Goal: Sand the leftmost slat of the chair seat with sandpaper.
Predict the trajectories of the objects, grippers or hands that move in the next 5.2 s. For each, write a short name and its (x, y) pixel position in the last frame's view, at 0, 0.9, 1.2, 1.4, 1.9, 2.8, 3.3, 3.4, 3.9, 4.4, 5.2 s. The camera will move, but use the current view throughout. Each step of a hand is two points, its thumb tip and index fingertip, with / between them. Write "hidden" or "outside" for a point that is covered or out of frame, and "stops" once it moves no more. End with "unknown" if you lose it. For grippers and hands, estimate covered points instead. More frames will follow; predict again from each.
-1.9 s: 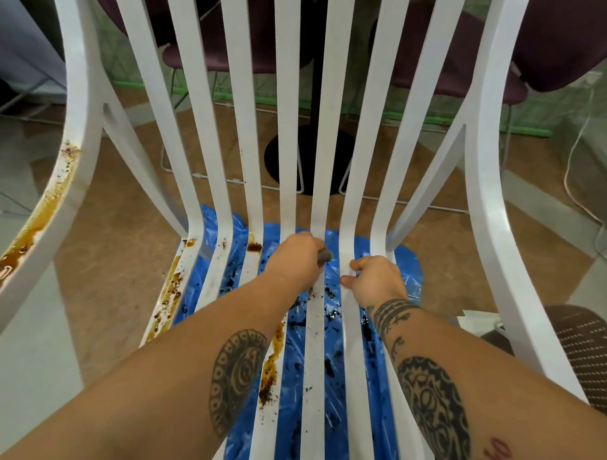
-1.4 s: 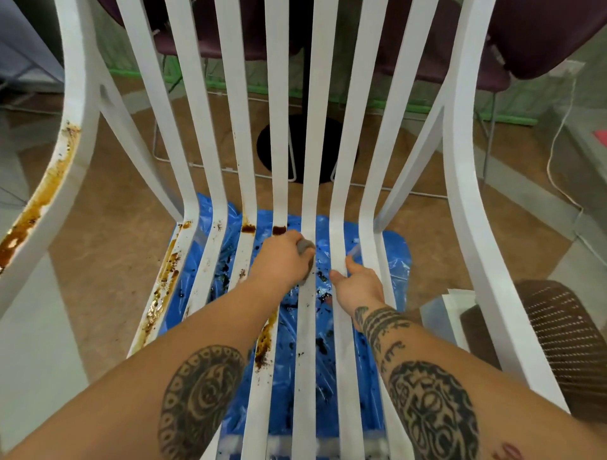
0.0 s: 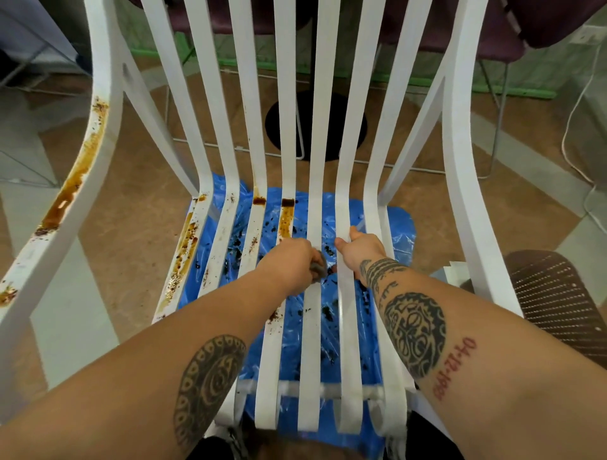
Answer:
gray cloth-like sanding sheet: (318, 269) (323, 275) (316, 278) (311, 276) (318, 305) (319, 351) (318, 433) (330, 412) (366, 378) outside (394, 345)
left hand: (311, 267)/(316, 267) (314, 279)/(319, 274) (309, 272)/(309, 274) (301, 278)/(304, 277) (305, 307)/(315, 302) (313, 369)/(317, 361) (309, 438)/(315, 439) (322, 411)/(327, 427) (351, 398)/(360, 395) outside (376, 370)/(386, 364)
right hand: (337, 234)/(354, 224) (338, 271)/(356, 248) (341, 294)/(359, 269) (341, 293)/(359, 269) (340, 293)/(358, 269) (359, 320)/(353, 296) (368, 370)/(359, 346) (379, 358)/(372, 351) (400, 346)/(395, 323) (405, 353)/(398, 353) (397, 379)/(397, 362)

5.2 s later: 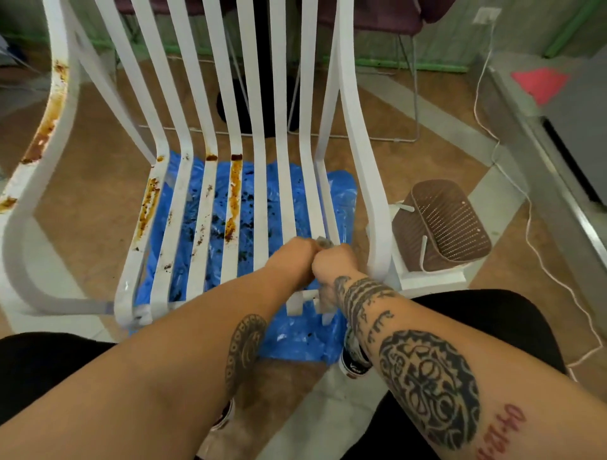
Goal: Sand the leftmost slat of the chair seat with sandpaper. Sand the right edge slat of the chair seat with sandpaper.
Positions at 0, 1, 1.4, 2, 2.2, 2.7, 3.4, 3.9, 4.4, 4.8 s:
gray cloth-like sanding sheet: (323, 245) (336, 270) (321, 344) (272, 186) (277, 167) (215, 166) outside (192, 41) (250, 166) (250, 206)
left hand: (311, 263)/(320, 261) (328, 279)/(333, 282) (300, 343)/(310, 352) (258, 161)/(260, 167) (266, 141)/(275, 139) (198, 134)/(238, 154) outside (176, 15)/outside (236, 149)/(247, 158) (235, 192)/(235, 203)
right hand: (323, 261)/(326, 255) (367, 154)/(365, 150) (368, 157)/(367, 153) (371, 121)/(364, 150) (297, 105)/(282, 140) (237, 109)/(226, 69) outside outside (249, 132)/(238, 135) (246, 177)/(241, 181)

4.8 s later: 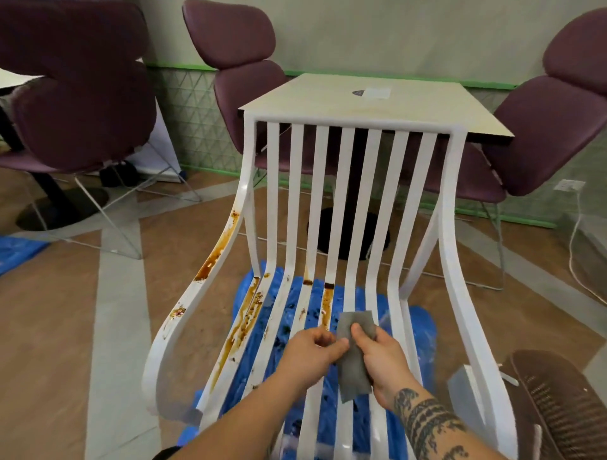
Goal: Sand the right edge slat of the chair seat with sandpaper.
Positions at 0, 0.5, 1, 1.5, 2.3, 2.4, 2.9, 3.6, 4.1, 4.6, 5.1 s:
gray cloth-like sanding sheet: (354, 353) (347, 300) (328, 283) (329, 288) (329, 291) (330, 296) (332, 287) (327, 308) (328, 317) (324, 308) (314, 293)
left hand: (344, 338)/(340, 346) (280, 285)/(280, 294) (282, 292)/(277, 299) (281, 291)/(276, 296) (283, 290)/(277, 297) (283, 289)/(277, 297) (282, 289)/(279, 296) (282, 291)/(277, 299) (282, 292)/(275, 299) (287, 271)/(291, 276) (310, 275)/(314, 282)
right hand: (353, 323)/(347, 325) (345, 283)/(341, 287) (339, 287)/(327, 285) (338, 289)/(329, 290) (329, 293)/(326, 295) (330, 295)/(330, 301) (330, 287)/(332, 293) (327, 309)/(324, 309) (331, 319)/(323, 318) (329, 289)/(323, 288) (329, 272)/(325, 276)

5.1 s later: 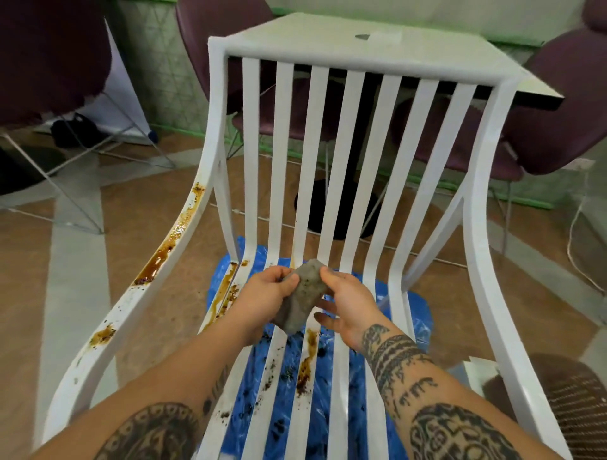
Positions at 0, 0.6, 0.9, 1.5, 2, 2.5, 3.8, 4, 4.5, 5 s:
gray cloth-like sanding sheet: (302, 296) (295, 284) (297, 309) (312, 323) (304, 335) (319, 306) (313, 344) (308, 341) (310, 351) (306, 381)
left hand: (297, 273)/(302, 282) (301, 273)/(304, 268) (301, 307)/(294, 299) (298, 313)/(314, 315) (297, 326)/(308, 332) (302, 306)/(320, 300) (299, 341)/(317, 336) (296, 337)/(310, 328) (295, 353)/(312, 345) (284, 384)/(312, 372)
right hand: (323, 270)/(316, 273) (309, 278)/(308, 285) (332, 308)/(339, 298) (331, 313)/(342, 294) (336, 324)/(350, 305) (335, 322)/(348, 307) (337, 326)/(348, 312) (329, 350)/(348, 325) (332, 364)/(343, 337) (334, 365)/(344, 337)

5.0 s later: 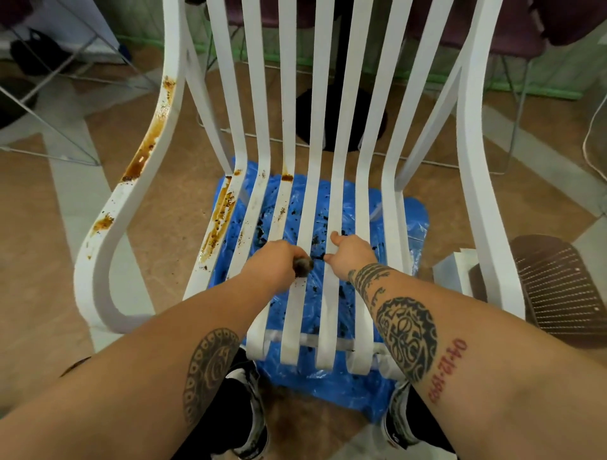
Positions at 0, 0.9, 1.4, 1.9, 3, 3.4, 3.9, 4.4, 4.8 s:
gray cloth-like sanding sheet: (302, 266) (294, 307) (309, 256) (308, 310) (309, 178) (302, 211) (293, 281) (306, 250) (300, 236)
left hand: (281, 269)/(307, 259) (273, 306)/(301, 303) (290, 265)/(310, 250) (293, 311)/(308, 309) (302, 178)/(305, 181) (294, 216)/(294, 217) (280, 282)/(286, 279) (290, 240)/(286, 232) (286, 215)/(289, 207)
right hand: (326, 251)/(336, 229) (323, 286)/(337, 253) (324, 285)/(336, 253) (325, 287)/(336, 253) (332, 193)/(339, 178) (339, 201)/(345, 187) (334, 250)/(332, 238) (335, 220)/(331, 231) (317, 215)/(320, 211)

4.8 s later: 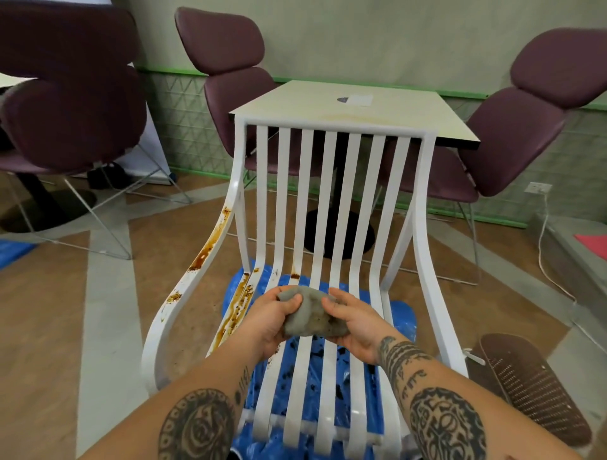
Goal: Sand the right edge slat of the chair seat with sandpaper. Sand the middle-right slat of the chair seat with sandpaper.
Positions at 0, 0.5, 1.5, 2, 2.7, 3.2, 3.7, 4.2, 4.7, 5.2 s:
gray cloth-like sanding sheet: (309, 314) (320, 315) (307, 300) (298, 353) (301, 353) (317, 293) (339, 317) (324, 282) (351, 295) (337, 315)
left hand: (301, 298)/(302, 293) (312, 309)/(318, 307) (286, 300)/(283, 293) (281, 323)/(284, 313) (283, 322)/(297, 337) (315, 271)/(308, 270) (330, 268)/(335, 274) (306, 227)/(313, 240) (334, 277)/(331, 254) (327, 314)/(329, 303)
right hand: (322, 298)/(323, 297) (321, 303)/(317, 302) (312, 300)/(306, 300) (306, 355)/(297, 353) (301, 341)/(302, 342) (345, 280)/(343, 274) (340, 258)/(335, 244) (350, 223)/(342, 230) (359, 231)/(369, 225) (349, 285)/(348, 283)

